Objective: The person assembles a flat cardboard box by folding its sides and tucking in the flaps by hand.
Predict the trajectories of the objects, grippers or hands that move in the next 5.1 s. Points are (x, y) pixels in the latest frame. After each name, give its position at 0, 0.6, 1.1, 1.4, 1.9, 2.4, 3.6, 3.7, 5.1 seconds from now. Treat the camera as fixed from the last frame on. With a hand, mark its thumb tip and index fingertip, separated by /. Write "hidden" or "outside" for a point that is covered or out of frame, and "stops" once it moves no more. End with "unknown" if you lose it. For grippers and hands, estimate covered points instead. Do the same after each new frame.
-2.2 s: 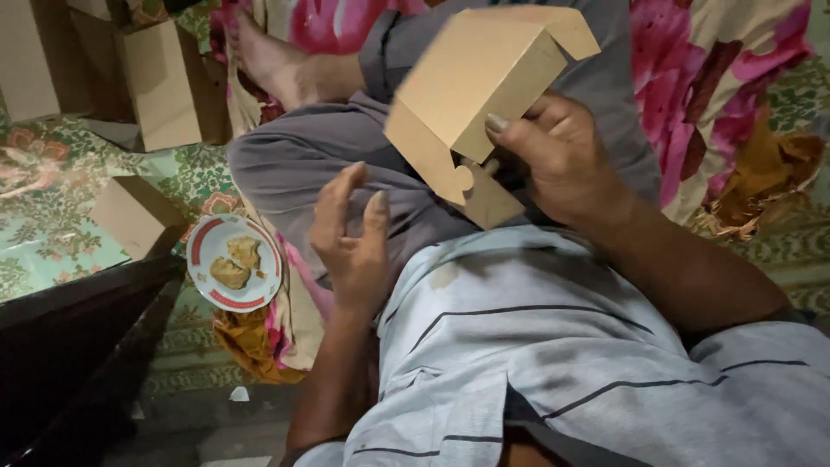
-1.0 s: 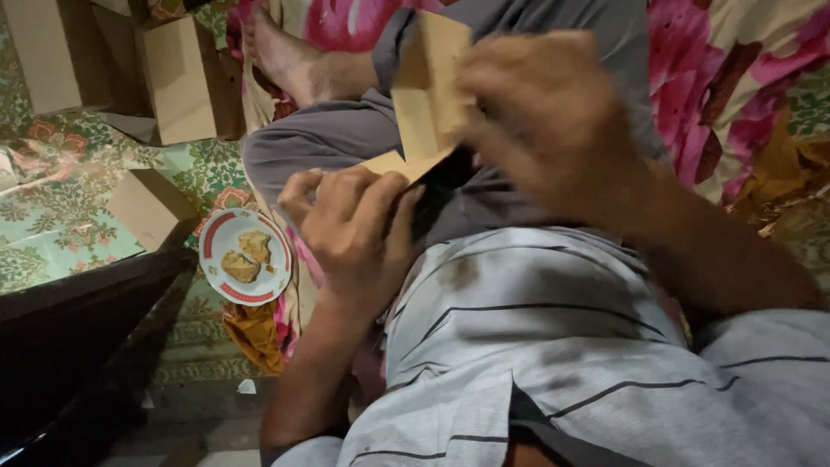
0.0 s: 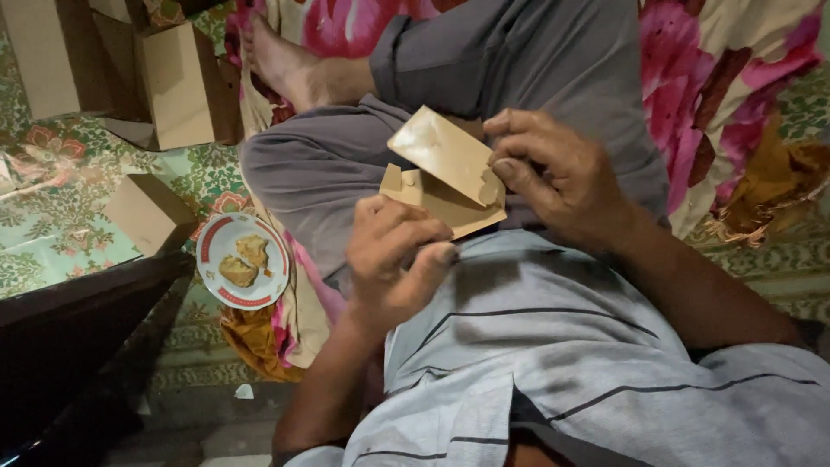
left hand: (450, 241)/(448, 236) (445, 216)/(451, 211) (451, 187)/(459, 193) (448, 187)/(459, 189) (450, 181)/(463, 194) (466, 186)/(475, 181) (468, 196)/(472, 177) (469, 196)/(470, 171) (455, 165)/(468, 166)
right hand: (501, 165)/(498, 158) (499, 181)/(498, 171) (492, 174)/(494, 170) (495, 220)/(487, 187) (492, 186)/(501, 182) (493, 177)/(505, 173) (508, 173)/(517, 172) (507, 173)/(516, 171) (503, 169)/(498, 139)

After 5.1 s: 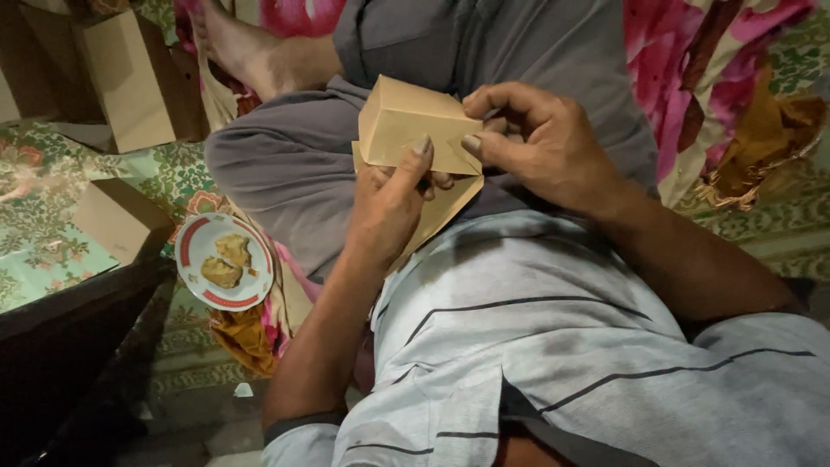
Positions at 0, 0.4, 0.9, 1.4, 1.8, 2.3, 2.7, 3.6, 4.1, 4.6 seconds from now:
brown cardboard food box with hinged lid: (418, 140) (419, 139) (404, 136) (394, 130) (393, 132) (399, 137) (393, 136) (352, 131) (394, 104) (428, 88)
left hand: (422, 148)/(437, 148) (428, 151)/(442, 143) (433, 155)/(425, 128) (426, 149)/(417, 127) (421, 150)/(414, 122) (415, 155)/(424, 137) (415, 151)/(414, 125) (387, 147)/(367, 118) (453, 197)/(448, 192) (391, 182)/(390, 156)
right hand: (473, 149)/(466, 117) (474, 152)/(471, 116) (474, 138)/(464, 116) (462, 141)/(450, 118) (450, 168)/(434, 119) (452, 148)/(443, 114) (449, 137)/(433, 114) (466, 152)/(444, 117) (518, 70)/(501, 55) (566, 6)/(514, 22)

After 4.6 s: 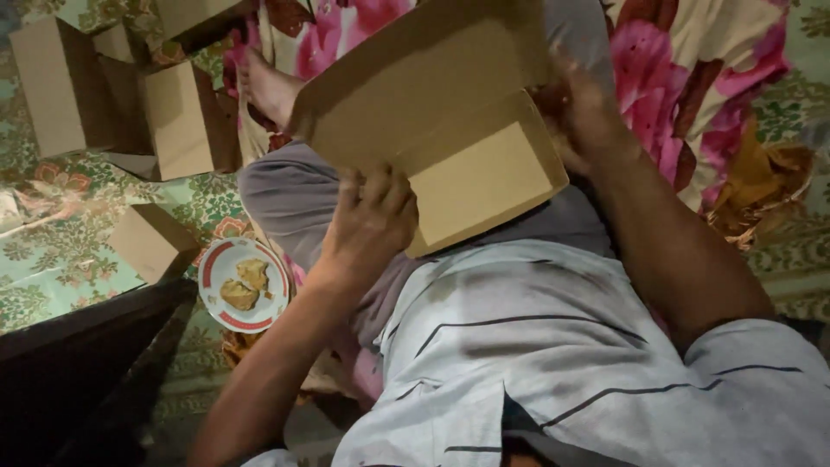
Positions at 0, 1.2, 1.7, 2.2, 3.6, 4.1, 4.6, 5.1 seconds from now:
brown cardboard food box with hinged lid: (438, 123) (415, 131) (414, 121) (412, 120) (409, 135) (403, 147) (399, 145) (394, 146)
left hand: (402, 206)/(402, 183) (356, 235)/(390, 197) (366, 204)/(387, 190) (426, 209)/(416, 196) (402, 178)/(396, 162) (412, 178)/(408, 160) (418, 181)/(411, 161) (417, 196)/(421, 179)
right hand: (559, 57)/(515, 69) (453, 156)/(456, 135) (447, 162)/(440, 136) (450, 166)/(437, 137) (448, 167)/(443, 155) (456, 171)/(440, 151) (473, 177)/(452, 148) (452, 178)/(449, 155)

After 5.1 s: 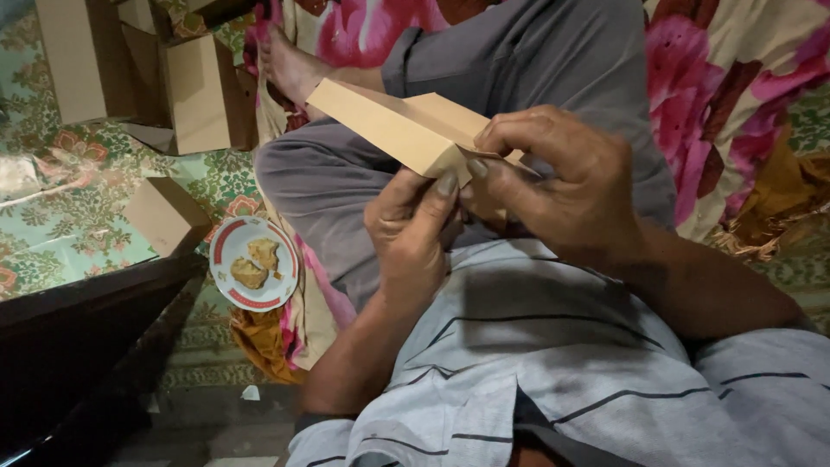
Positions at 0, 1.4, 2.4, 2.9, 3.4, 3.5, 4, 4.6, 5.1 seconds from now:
brown cardboard food box with hinged lid: (428, 132) (430, 136) (407, 127) (413, 129) (421, 125) (421, 124) (415, 123) (496, 73) (500, 85)
left hand: (447, 186)/(452, 169) (435, 174)/(436, 153) (451, 156)/(446, 142) (459, 155)/(454, 138) (459, 150)/(457, 142) (457, 150)/(455, 137) (453, 151)/(451, 136) (583, 86)/(591, 68) (592, 103)/(603, 86)
right hand: (485, 170)/(485, 145) (504, 166)/(482, 143) (489, 156)/(480, 138) (504, 140)/(495, 123) (498, 133)/(486, 117) (496, 133)/(485, 115) (496, 131)/(488, 116) (622, 81)/(623, 70) (624, 112)/(625, 111)

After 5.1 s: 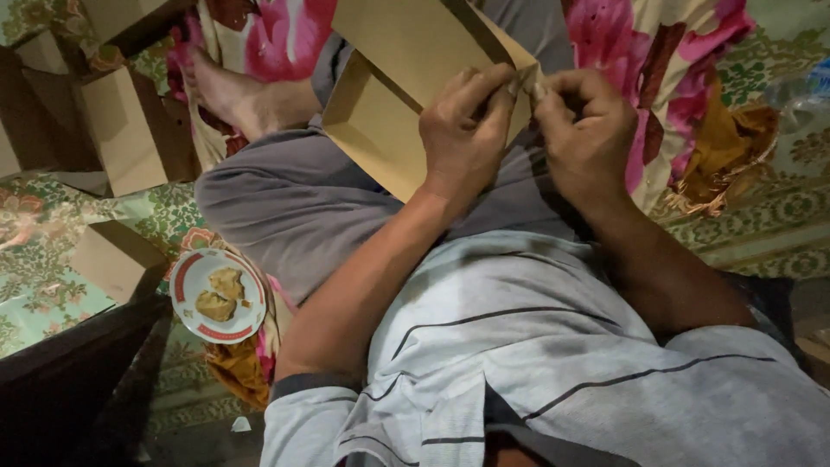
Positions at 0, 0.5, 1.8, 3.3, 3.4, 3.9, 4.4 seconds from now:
brown cardboard food box with hinged lid: (415, 84) (411, 94) (408, 100) (409, 107) (408, 109) (400, 110) (400, 106)
left hand: (506, 92)/(513, 74) (505, 118)/(515, 106) (500, 117)/(508, 105) (495, 121)/(503, 113) (498, 120)/(503, 114) stops
right hand: (543, 95)/(543, 94) (535, 125)/(527, 129) (527, 125)/(539, 106) (519, 129)/(522, 108) (520, 129)/(521, 114) (517, 135)/(515, 111) (520, 134)/(524, 115)

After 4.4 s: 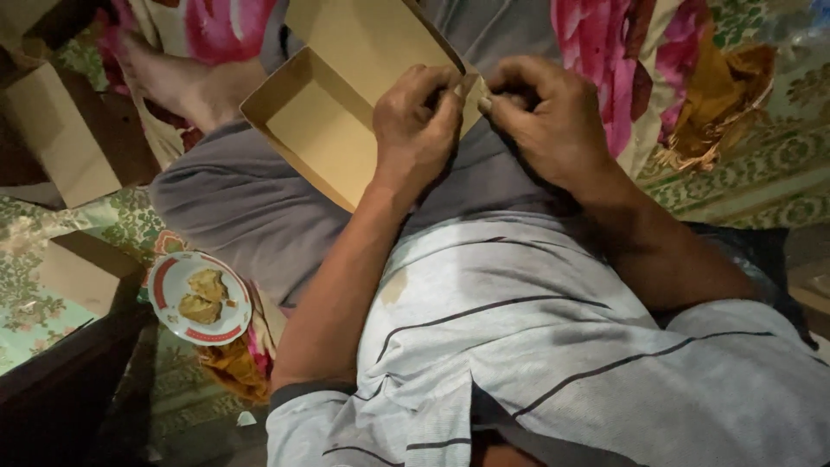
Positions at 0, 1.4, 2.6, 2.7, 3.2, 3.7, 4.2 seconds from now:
left hand: (459, 94)/(461, 90) (434, 82)/(438, 69) (433, 85)/(439, 74) (433, 83)/(439, 76) (431, 78)/(439, 75) (430, 79)/(437, 71) (435, 82)/(444, 80)
right hand: (488, 105)/(491, 84) (469, 81)/(459, 73) stops

